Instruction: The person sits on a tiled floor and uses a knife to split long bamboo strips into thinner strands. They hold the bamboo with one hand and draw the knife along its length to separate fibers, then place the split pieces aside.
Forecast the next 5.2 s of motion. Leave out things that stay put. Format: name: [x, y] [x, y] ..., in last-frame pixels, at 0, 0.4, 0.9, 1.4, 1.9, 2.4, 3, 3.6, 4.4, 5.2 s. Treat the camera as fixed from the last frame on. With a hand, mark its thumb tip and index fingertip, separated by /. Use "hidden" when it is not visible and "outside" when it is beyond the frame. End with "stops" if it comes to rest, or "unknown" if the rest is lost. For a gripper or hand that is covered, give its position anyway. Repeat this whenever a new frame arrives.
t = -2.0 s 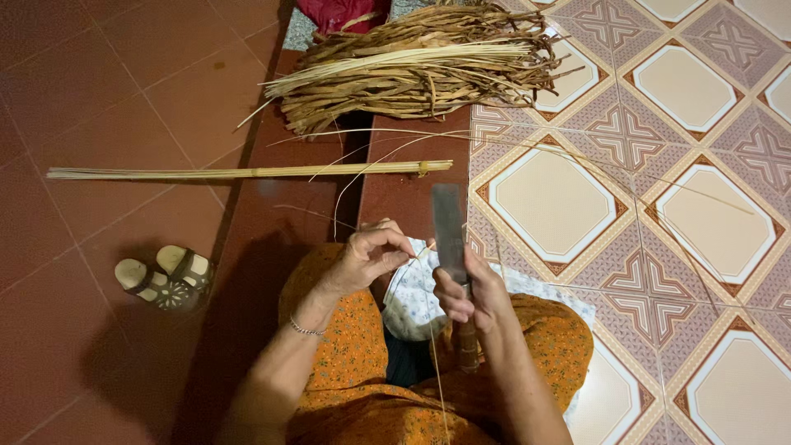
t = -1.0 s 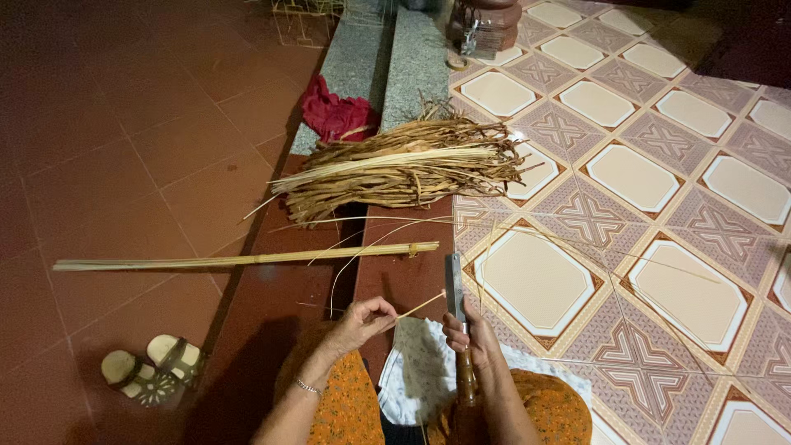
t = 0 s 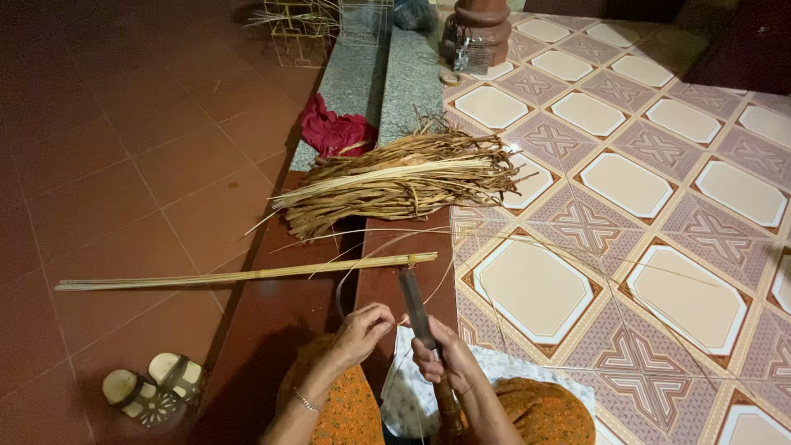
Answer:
wooden-handled knife: [429, 346] [432, 343] [439, 344] [443, 341] [450, 338] [451, 355] [472, 431] [447, 370] [435, 381] [450, 388]
thin bamboo strip: [414, 311] [408, 320] [414, 320] [416, 320] [419, 294] [448, 319] [496, 388] [441, 326] [467, 288] [383, 279]
left hand: [392, 324]/[393, 325] [393, 328]/[392, 327] [393, 335]/[387, 334] [390, 326]/[391, 321] [396, 303]/[392, 301] [426, 320]/[425, 320] [425, 401]/[434, 396] [412, 334]/[406, 306] [469, 283]/[460, 296] [340, 292]/[342, 289]
right hand: [429, 317]/[405, 320] [435, 313]/[414, 317] [441, 311]/[430, 324] [448, 312]/[431, 316] [458, 306]/[435, 310] [466, 325]/[428, 324] [487, 402]/[446, 403] [456, 334]/[425, 332] [430, 337]/[409, 347] [450, 365]/[446, 370]

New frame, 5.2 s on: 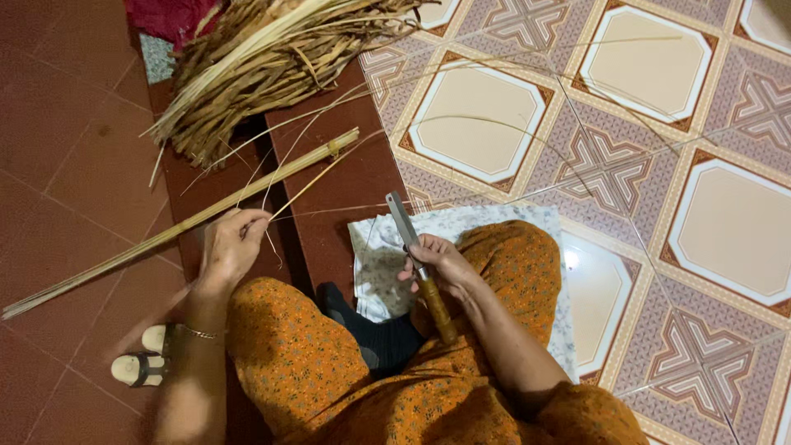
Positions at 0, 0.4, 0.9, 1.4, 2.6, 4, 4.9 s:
wooden-handled knife: [420, 267] [409, 267] [403, 257] [405, 262] [422, 242] [418, 244] [475, 223]
thin bamboo strip: [307, 185] [358, 198] [348, 242] [373, 246] [388, 229] [378, 234] [331, 232]
left hand: [263, 222]/[264, 216] [269, 235]/[268, 223] [263, 277]/[265, 277] [359, 252]/[358, 251] [264, 284]/[253, 267] [332, 275]/[329, 260] [287, 261]/[288, 265]
right hand: [413, 245]/[411, 252] [398, 244]/[390, 228] [394, 233]/[382, 221] [394, 239]/[386, 238] [417, 216]/[414, 224] [412, 219]/[408, 225] [473, 192]/[463, 188]

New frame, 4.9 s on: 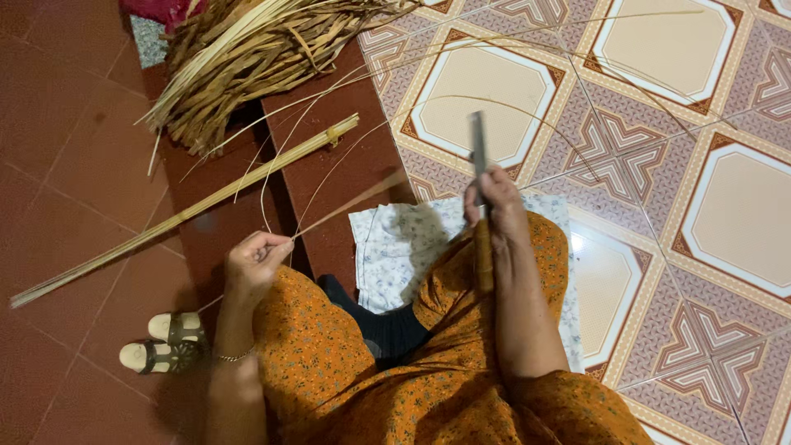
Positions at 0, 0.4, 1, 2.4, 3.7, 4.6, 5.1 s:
wooden-handled knife: [482, 204] [410, 246] [406, 240] [491, 193] [456, 205] [617, 84] [560, 135]
thin bamboo strip: [334, 214] [368, 211] [366, 229] [318, 230] [361, 201] [392, 94] [408, 91]
left hand: [289, 244]/[291, 248] [353, 227]/[355, 221] [355, 241]/[358, 238] [269, 263]/[272, 263] [296, 244]/[300, 238] [312, 112]/[311, 117] [339, 180]/[341, 181]
right hand: [480, 172]/[470, 168] [405, 225]/[390, 205] [403, 220]/[396, 214] [493, 164]/[491, 158] [449, 173]/[437, 156] [639, 56]/[638, 48] [568, 101]/[554, 99]

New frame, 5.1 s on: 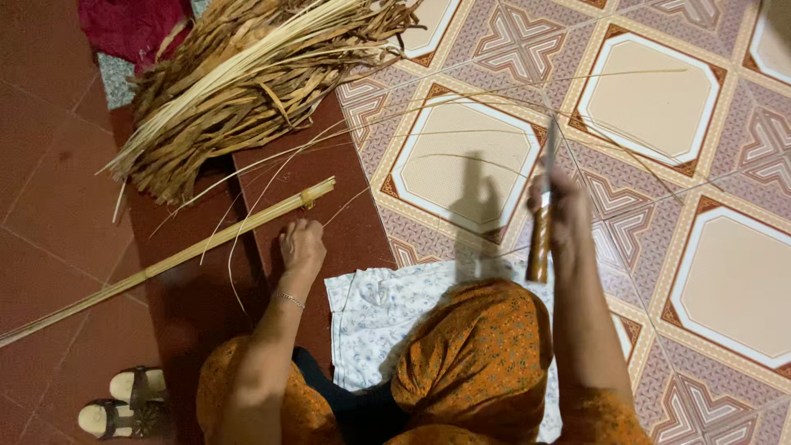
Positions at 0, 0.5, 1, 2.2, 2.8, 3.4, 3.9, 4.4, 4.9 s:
wooden-handled knife: [545, 200] [414, 323] [369, 400] [354, 415] [440, 349] [366, 406] [454, 341] [390, 366] [383, 382]
thin bamboo strip: [414, 158] [357, 277] [313, 381] [321, 352] [302, 347] [313, 336] [299, 348] [302, 362] [312, 367]
left hand: [315, 229]/[317, 229] [315, 289]/[317, 283] [284, 374]/[285, 368] [316, 343]/[315, 343] [303, 339]/[304, 332] [317, 334]/[323, 326] [305, 337]/[308, 330] [292, 356]/[295, 345] [309, 349]/[313, 350]
right hand: [554, 168]/[539, 162] [407, 297]/[387, 256] [353, 378]/[342, 336] [335, 390]/[322, 354] [441, 318]/[443, 271] [350, 390]/[337, 336] [460, 322]/[470, 277] [375, 337]/[361, 309] [367, 355]/[359, 335]

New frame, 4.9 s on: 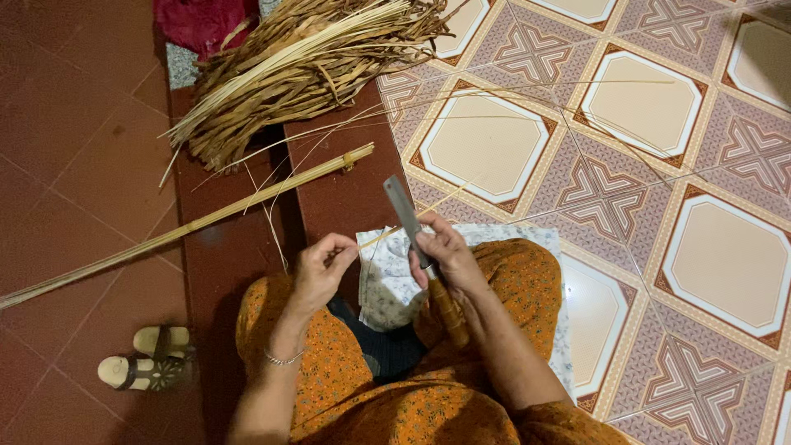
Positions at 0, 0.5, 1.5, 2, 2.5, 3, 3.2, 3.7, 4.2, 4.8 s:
wooden-handled knife: [426, 261] [461, 240] [493, 236] [410, 265] [446, 246] [466, 239] [481, 232] [536, 225] [448, 267] [424, 266]
thin bamboo strip: [368, 244] [344, 248] [327, 220] [371, 245] [365, 252] [343, 260] [333, 261] [303, 249] [351, 225] [346, 211]
left hand: [356, 250]/[359, 253] [326, 258]/[328, 254] [319, 231]/[322, 230] [369, 250]/[372, 251] [351, 261]/[355, 260] [324, 272]/[330, 273] [308, 276]/[314, 276] [280, 261]/[283, 259] [338, 221]/[336, 223] [298, 224]/[302, 201]
right hand: [416, 233]/[407, 224] [459, 213]/[454, 202] [494, 210]/[487, 187] [401, 244]/[393, 235] [445, 219]/[443, 217] [468, 213]/[464, 210] [484, 209]/[480, 206] [545, 195]/[542, 193] [437, 246]/[422, 230] [418, 235]/[414, 234]

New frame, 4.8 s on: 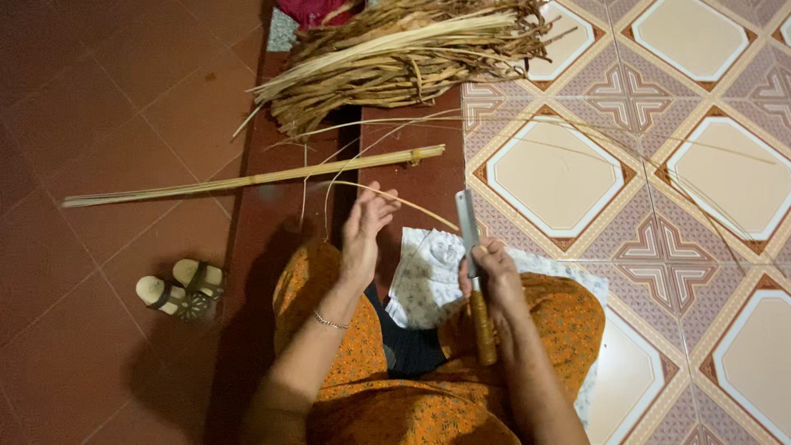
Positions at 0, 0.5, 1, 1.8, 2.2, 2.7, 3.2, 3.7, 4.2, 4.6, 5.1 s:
wooden-handled knife: [476, 278] [477, 294] [490, 290] [497, 276] [501, 270] [513, 274] [515, 275] [523, 271] [522, 275] [523, 277] [504, 277]
thin bamboo strip: [414, 205] [342, 244] [459, 236] [468, 244] [458, 235] [486, 241] [492, 228] [509, 231] [491, 235] [501, 233] [485, 239]
left hand: [369, 205]/[375, 186] [276, 140]/[268, 114] [465, 229]/[460, 231] [461, 241]/[455, 250] [464, 226]/[461, 233] [478, 254]/[480, 249] [477, 225]/[474, 228] [437, 202]/[439, 189] [475, 235]/[476, 235] [474, 227]/[473, 227] [463, 236]/[462, 239]
right hand: [478, 246]/[473, 244] [475, 258]/[468, 232] [491, 261]/[484, 243] [499, 252]/[491, 233] [504, 248]/[497, 229] [519, 252]/[516, 227] [520, 248]/[513, 227] [533, 250]/[530, 225] [528, 251]/[522, 226] [531, 253]/[525, 232] [505, 250]/[499, 235]

